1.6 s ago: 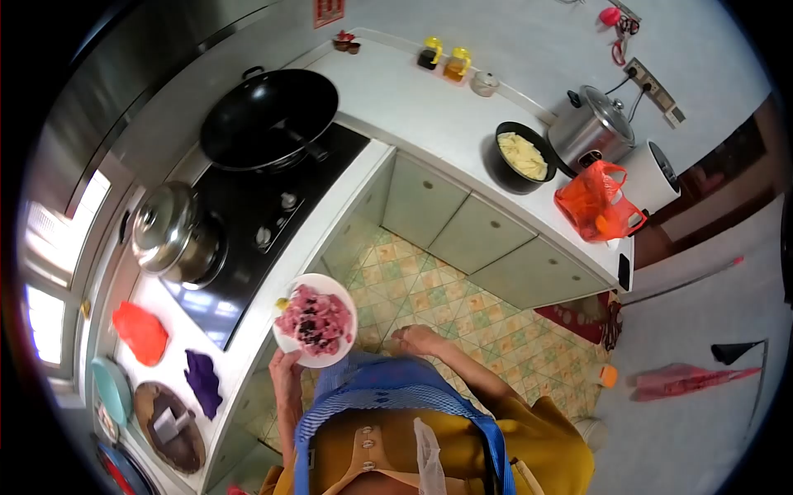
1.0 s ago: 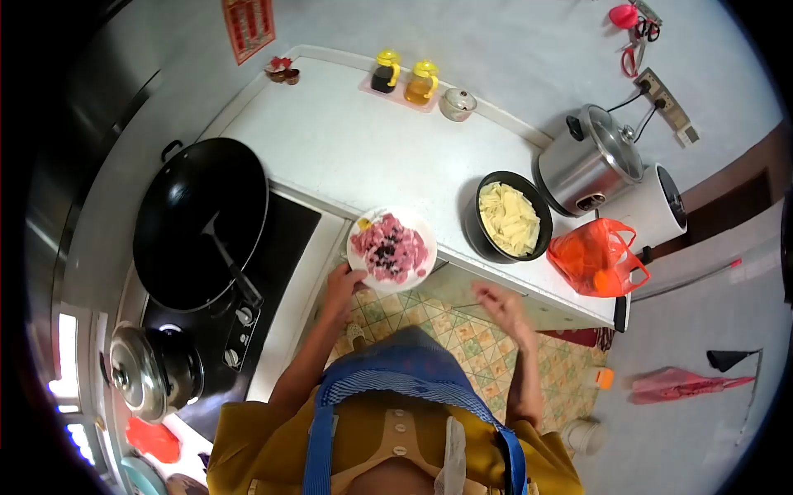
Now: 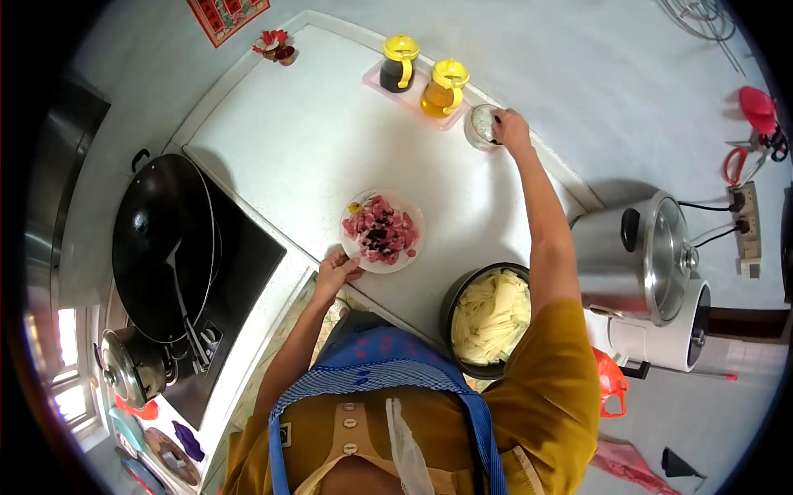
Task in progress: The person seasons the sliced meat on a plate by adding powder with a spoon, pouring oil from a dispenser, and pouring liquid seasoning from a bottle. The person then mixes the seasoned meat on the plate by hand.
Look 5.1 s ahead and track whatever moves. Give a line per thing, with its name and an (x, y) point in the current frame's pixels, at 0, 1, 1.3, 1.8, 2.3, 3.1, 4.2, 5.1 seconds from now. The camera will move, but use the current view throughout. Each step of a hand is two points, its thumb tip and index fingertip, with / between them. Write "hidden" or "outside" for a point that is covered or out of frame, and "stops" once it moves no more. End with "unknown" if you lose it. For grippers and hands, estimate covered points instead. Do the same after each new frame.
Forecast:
ceramic jar lid: (487, 123) (458, 204) stops
small metal spoon: hidden (489, 132) (490, 132) (497, 122) (501, 134) (502, 133) (500, 130) (446, 168)
left hand: (357, 259)/(358, 251) (324, 300)/(323, 292) (318, 313)/(318, 306) (315, 326)/(313, 318) (317, 322)/(315, 315) (316, 327)/(314, 320) (318, 330)/(317, 324) (320, 334)/(318, 327)
right hand: (495, 122)/(494, 113) (487, 165)/(488, 142) (492, 145)/(492, 137) (504, 120)/(505, 117) (512, 128)/(510, 131) (516, 128)/(516, 128) (521, 138)/(517, 137) (474, 170)/(464, 169)

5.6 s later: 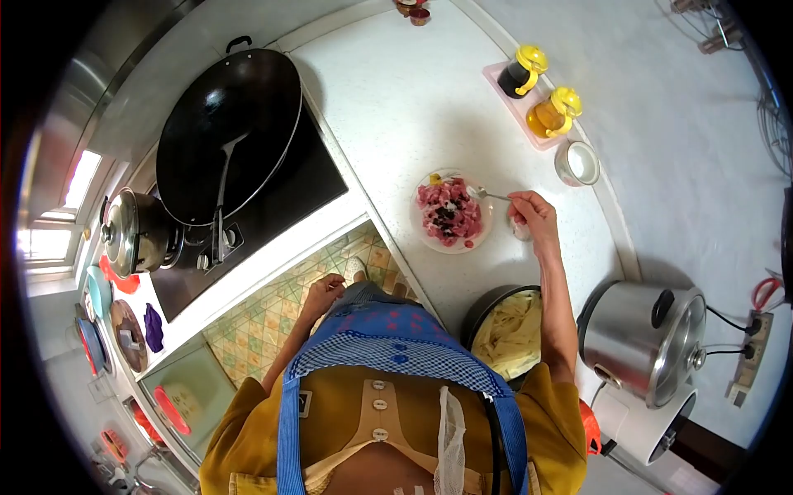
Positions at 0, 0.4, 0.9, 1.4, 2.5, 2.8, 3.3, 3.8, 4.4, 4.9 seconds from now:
ceramic jar lid: (518, 224) (518, 224) (518, 224) (518, 224) (518, 224) (518, 224) (518, 224) (569, 178) (579, 162) (584, 161)
small metal spoon: (492, 194) (486, 186) (591, 178) (588, 175) (517, 202) (593, 173) (578, 165) hidden hidden hidden
right hand: (518, 201)/(509, 198) (510, 192)/(503, 190) (607, 183)/(605, 181) (600, 175)/(599, 177) (539, 213)/(534, 209) (602, 177)/(604, 175) (550, 198)/(554, 193) (578, 185)/(582, 178) (587, 160)/(590, 155) (563, 112)/(557, 117)

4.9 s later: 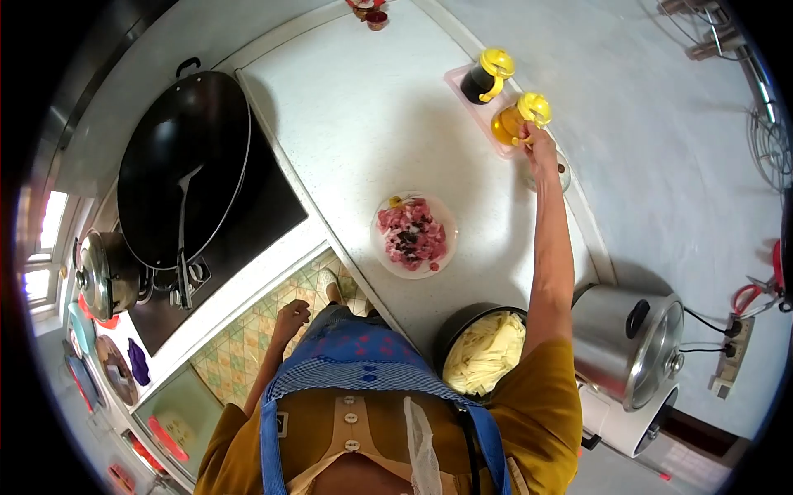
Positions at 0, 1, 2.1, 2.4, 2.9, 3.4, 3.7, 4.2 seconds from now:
oil dispenser with yellow top: (520, 120) (484, 238) (467, 270) (464, 270) (469, 264) (457, 274) (455, 256) (451, 270)
left hand: (307, 312)/(307, 305) (296, 326)/(295, 322) (289, 344)/(292, 342) stops
right hand: (531, 122)/(524, 127) (521, 232)/(523, 255) (458, 241)/(485, 261) (451, 240)/(480, 261) (456, 233)/(486, 253) (445, 244)/(475, 264) (446, 229)/(473, 249) (448, 244)/(477, 263)

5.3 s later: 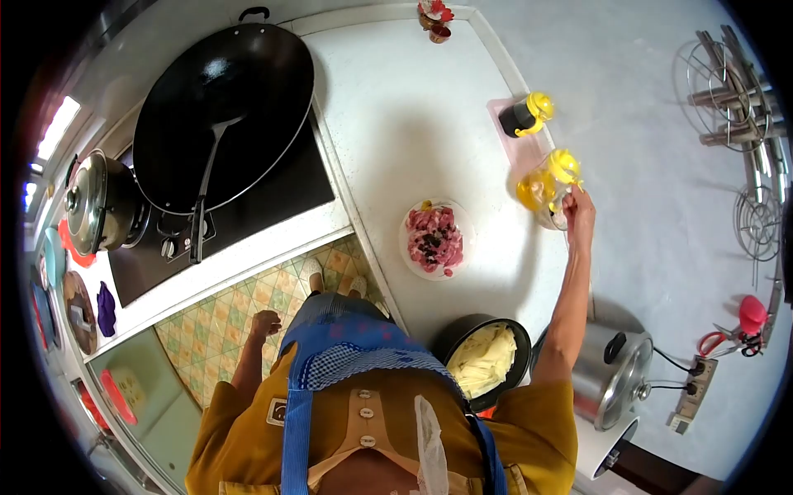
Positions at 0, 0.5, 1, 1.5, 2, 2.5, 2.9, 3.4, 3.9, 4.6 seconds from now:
oil dispenser with yellow top: (548, 181) (544, 158) (551, 156) stops
soy sauce dispenser with yellow top: (525, 115) (525, 115) (525, 113) (529, 111) (461, 108) (419, 138) (473, 233) (490, 286) (485, 291) (481, 286)
left hand: (276, 314)/(276, 316) (276, 317)/(278, 315) (280, 301)/(281, 301) (340, 222)/(342, 221) (439, 150)/(427, 97) (357, 165)/(355, 147) (347, 241)/(347, 220) (246, 337)/(245, 333) (249, 318)/(252, 313) (249, 328)/(252, 324)
right hand: (577, 185)/(573, 196) (561, 167)/(556, 167) (529, 118)/(528, 121) (550, 118)/(548, 125) (506, 129)/(500, 138) (471, 156)/(465, 161) (551, 243)/(532, 269) (520, 278)/(518, 295) (507, 267)/(522, 293) (498, 255)/(515, 279)

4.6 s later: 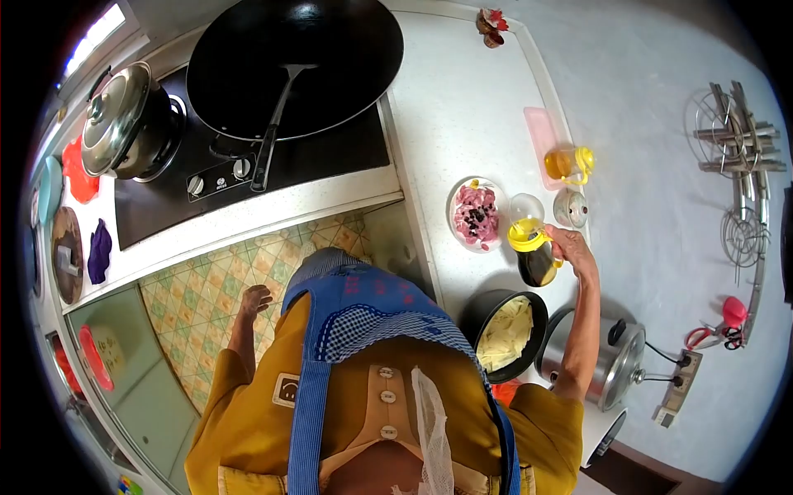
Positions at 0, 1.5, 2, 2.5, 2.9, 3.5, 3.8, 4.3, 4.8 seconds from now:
soy sauce dispenser with yellow top: (533, 251) (535, 230) (561, 145) (557, 123) stops
pale green cabinet door: hidden hidden hidden hidden hidden (404, 313) (397, 331) (390, 378) (390, 378)
pale green cabinet door: hidden hidden hidden hidden hidden (395, 248) (395, 248) (395, 248) (371, 247)
left hand: (264, 288)/(266, 285) (266, 287)/(268, 285) (269, 296)/(269, 292) (283, 331)/(283, 340) (257, 328)/(254, 321) (202, 314)/(209, 307) (207, 319)/(208, 320) (246, 331)/(250, 320) (361, 309)/(357, 280)
right hand: (548, 227)/(559, 250) (568, 210)/(569, 235) (590, 149)/(587, 158) (573, 125)/(568, 126) (569, 133)/(570, 138) (442, 338)/(447, 330) (420, 348)/(420, 348) (397, 360)/(404, 352) (429, 303)/(440, 299)

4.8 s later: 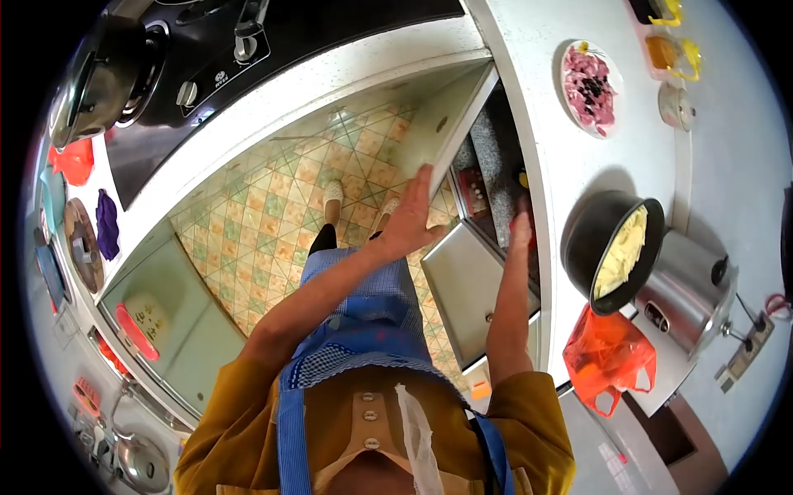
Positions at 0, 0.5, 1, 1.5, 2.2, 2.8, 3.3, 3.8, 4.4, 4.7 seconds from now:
pale green cabinet door: (444, 130) (424, 113) stops
sauce bottle with yellow and green label: hidden (521, 178) (433, 221) (416, 230) (379, 366) (494, 92) (547, 45) (556, 16) (574, 11) (574, 9)
yellow bottle cap: hidden (522, 179) (486, 232) (491, 212) hidden hidden hidden hidden hidden hidden
left hand: (440, 213)/(434, 172) (372, 175)/(352, 139) (382, 252)/(391, 197) (359, 300)/(356, 235) (274, 461)/(344, 421) (490, 170)/(510, 91) (562, 71)/(603, 35) (570, 17)/(619, 7) (597, 5)/(642, 11) (599, 1)/(643, 10)
right hand: (517, 203)/(528, 198) (535, 198)/(540, 198) (458, 218)/(463, 215) (500, 301)/(540, 244) outside (574, 299)/(550, 296) (572, 302)/(551, 305) (577, 303)/(550, 300) stops

